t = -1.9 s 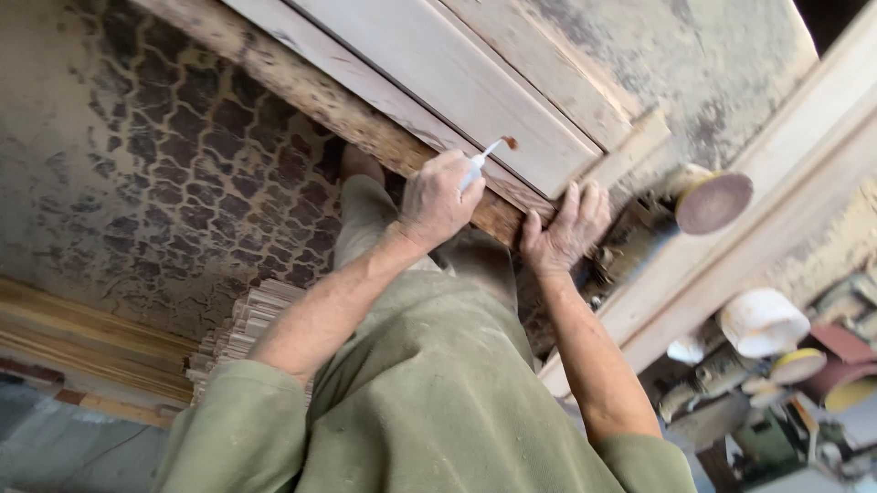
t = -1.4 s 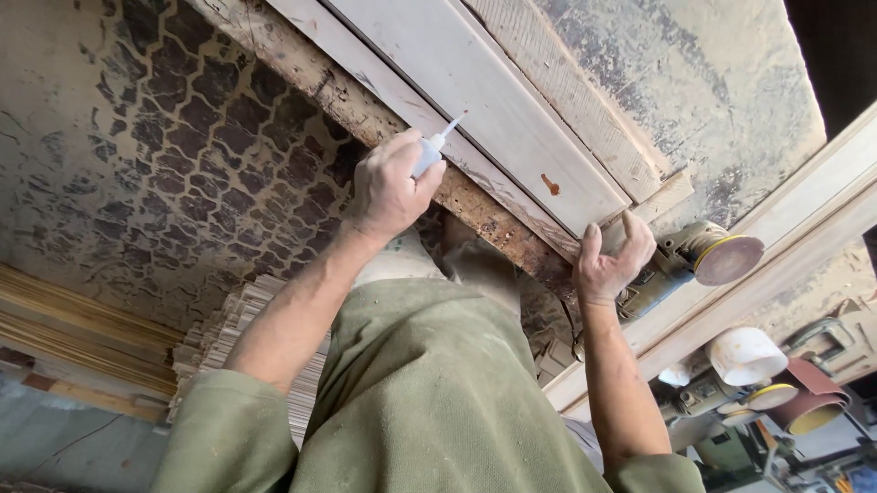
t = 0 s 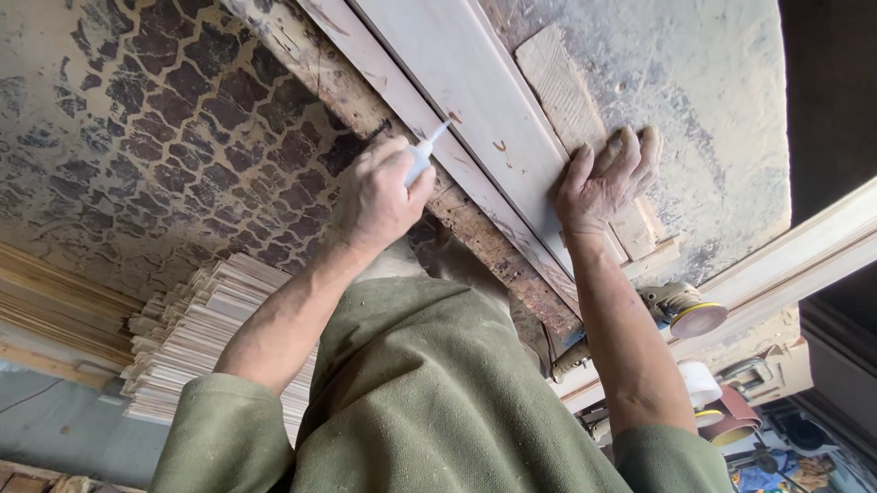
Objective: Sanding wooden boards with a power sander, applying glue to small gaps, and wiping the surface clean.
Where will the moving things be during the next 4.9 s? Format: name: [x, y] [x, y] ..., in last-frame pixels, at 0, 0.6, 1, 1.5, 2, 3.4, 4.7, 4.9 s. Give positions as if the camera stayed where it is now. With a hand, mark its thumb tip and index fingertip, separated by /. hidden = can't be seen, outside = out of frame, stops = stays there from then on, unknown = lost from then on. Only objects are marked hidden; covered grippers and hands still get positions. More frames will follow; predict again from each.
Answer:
small white glue bottle: [417, 160] outside outside outside outside outside outside [306, 115]
left hand: [428, 171]/[411, 174] outside outside outside outside outside [249, 3]/outside [353, 144]/[343, 113]
right hand: [580, 146]/[623, 126] outside outside outside outside outside outside outside

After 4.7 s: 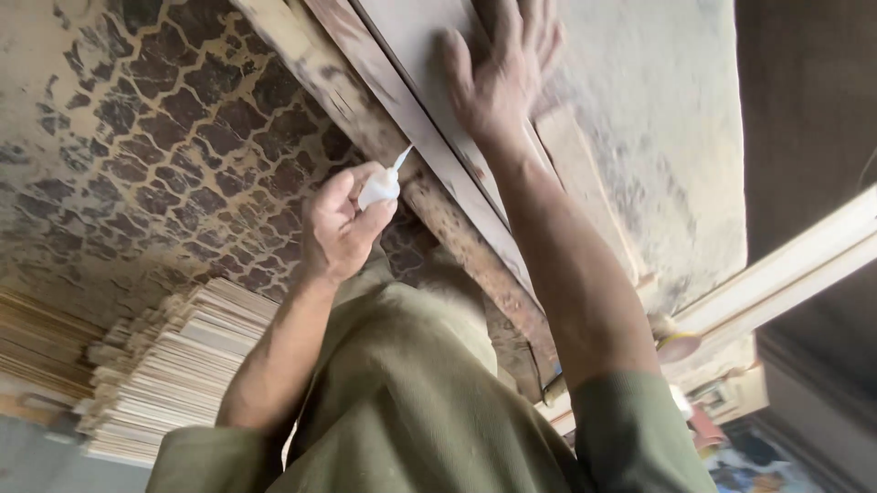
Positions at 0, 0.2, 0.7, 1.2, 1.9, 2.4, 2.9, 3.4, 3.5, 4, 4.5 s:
small white glue bottle: [378, 189] [446, 285] [602, 421] [636, 390] [649, 380] stops
pale blue square wiping sheet: hidden hidden [664, 481] [664, 481] [664, 481] [664, 481] [664, 481] [625, 412] [647, 444] outside [707, 384]
left hand: [396, 201]/[384, 171] [463, 295]/[455, 272] [597, 434]/[600, 420] [530, 384]/[529, 365] [528, 388]/[525, 369] [513, 372]/[503, 347] [507, 368]/[493, 352] [528, 361]/[517, 343] [538, 365]/[530, 342] [648, 442]/[635, 449] [520, 341]/[502, 332]
right hand: [439, 38]/outside [494, 194]/[522, 156] [598, 420]/[607, 405] [634, 384]/[648, 386] [648, 378]/[653, 374] [678, 422]/[686, 418] [617, 396]/[614, 402] [606, 398]/[604, 400] [625, 427]/[626, 425] [616, 450]/[659, 426] [653, 332]/[678, 327]

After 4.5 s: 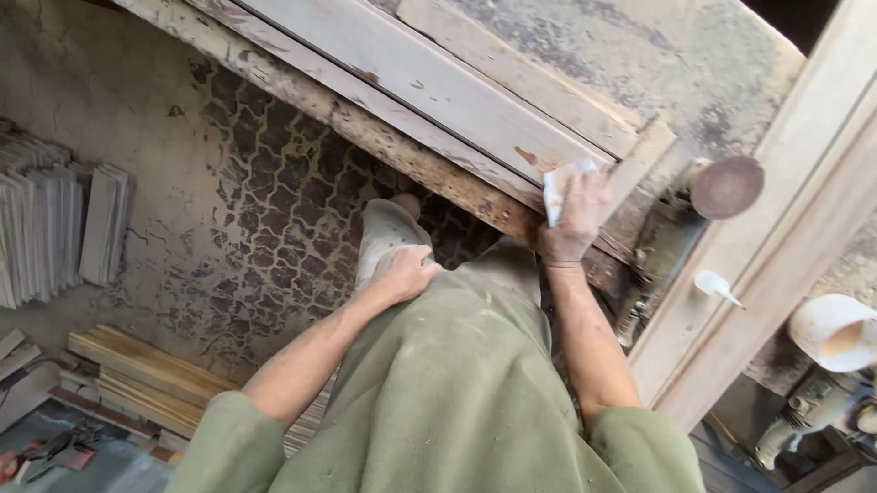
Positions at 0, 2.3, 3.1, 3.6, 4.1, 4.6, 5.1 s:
pale blue square wiping sheet: [565, 189] outside outside outside [239, 9] [286, 130] [316, 206]
left hand: [437, 267]/[424, 267] [14, 93]/[21, 109] outside outside outside outside [318, 78]/[325, 61]
right hand: [570, 194]/[583, 170] outside outside outside [204, 6]/outside [239, 201]/[241, 212] [310, 217]/[304, 218]

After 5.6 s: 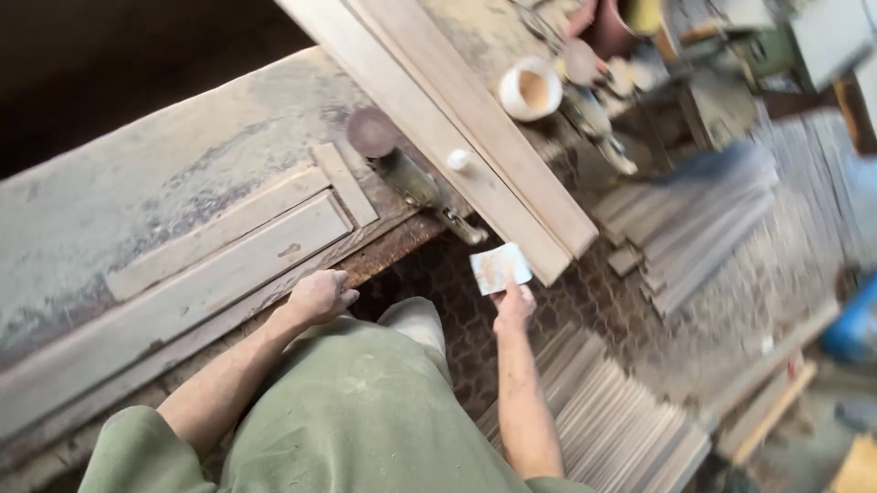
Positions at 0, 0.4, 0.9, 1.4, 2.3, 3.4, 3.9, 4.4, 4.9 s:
power sander with yellow-rimmed disc: [407, 178] [407, 178] [400, 155] [340, 291] [228, 408] [291, 269] [329, 234] [367, 219] [354, 239]
pale blue square wiping sheet: [500, 268] [520, 170] [517, 150] stops
left hand: [351, 298]/[340, 295] [363, 328]/[352, 331] [388, 361]/[385, 374] [365, 388]/[362, 381] [311, 441]/[300, 440] [331, 315]/[363, 331] [363, 289]/[377, 305] [392, 272]/[396, 290] [385, 295]/[391, 308]
right hand: [509, 277]/[508, 279] [506, 187]/[517, 171] [389, 174]/[394, 135] [337, 272]/[331, 272] [227, 412]/[227, 406] [280, 295]/[287, 281] [320, 257]/[323, 243] [357, 239]/[360, 233] [343, 268]/[344, 255]

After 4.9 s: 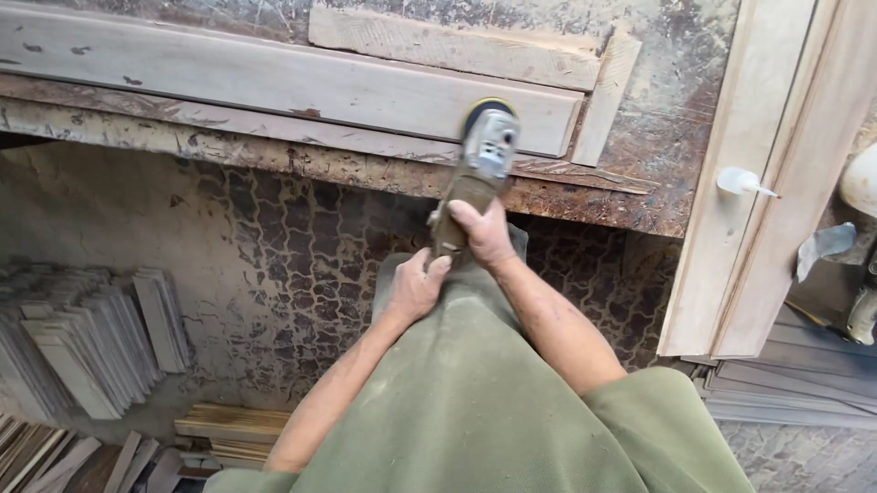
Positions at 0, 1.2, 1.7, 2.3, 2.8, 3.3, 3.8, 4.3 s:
power sander with yellow-rimmed disc: [473, 185] [277, 185] [263, 189] [489, 171] [223, 142] outside outside [38, 104]
left hand: [447, 260]/[440, 267] [265, 260]/[268, 269] [251, 259]/[256, 277] [439, 227]/[427, 230] [199, 220]/[212, 232] outside/[6, 223] [4, 191]/[34, 214] [46, 186]/[75, 207]
right hand: [436, 208]/[448, 190] [242, 211]/[260, 192] [231, 210]/[251, 194] [480, 169]/[481, 159] [206, 164]/[222, 147] outside outside outside

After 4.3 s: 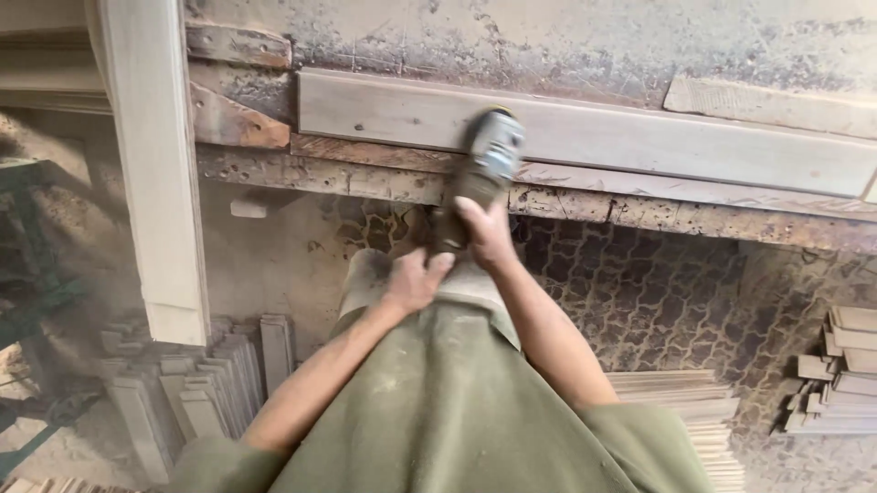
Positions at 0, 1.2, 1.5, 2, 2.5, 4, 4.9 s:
power sander with yellow-rimmed disc: [478, 185] [342, 162] [449, 175] [356, 160] [508, 168] [483, 198] [654, 371]
left hand: [458, 254]/[440, 269] [367, 242]/[380, 264] [430, 253]/[427, 276] [370, 238]/[383, 280] [478, 233]/[468, 245] [473, 268]/[465, 283] [527, 396]/[539, 378]
right hand: [438, 193]/[448, 184] [325, 193]/[335, 170] [411, 196]/[421, 180] [339, 193]/[347, 168] [483, 163]/[486, 163] [460, 219]/[467, 200] [610, 380]/[646, 348]

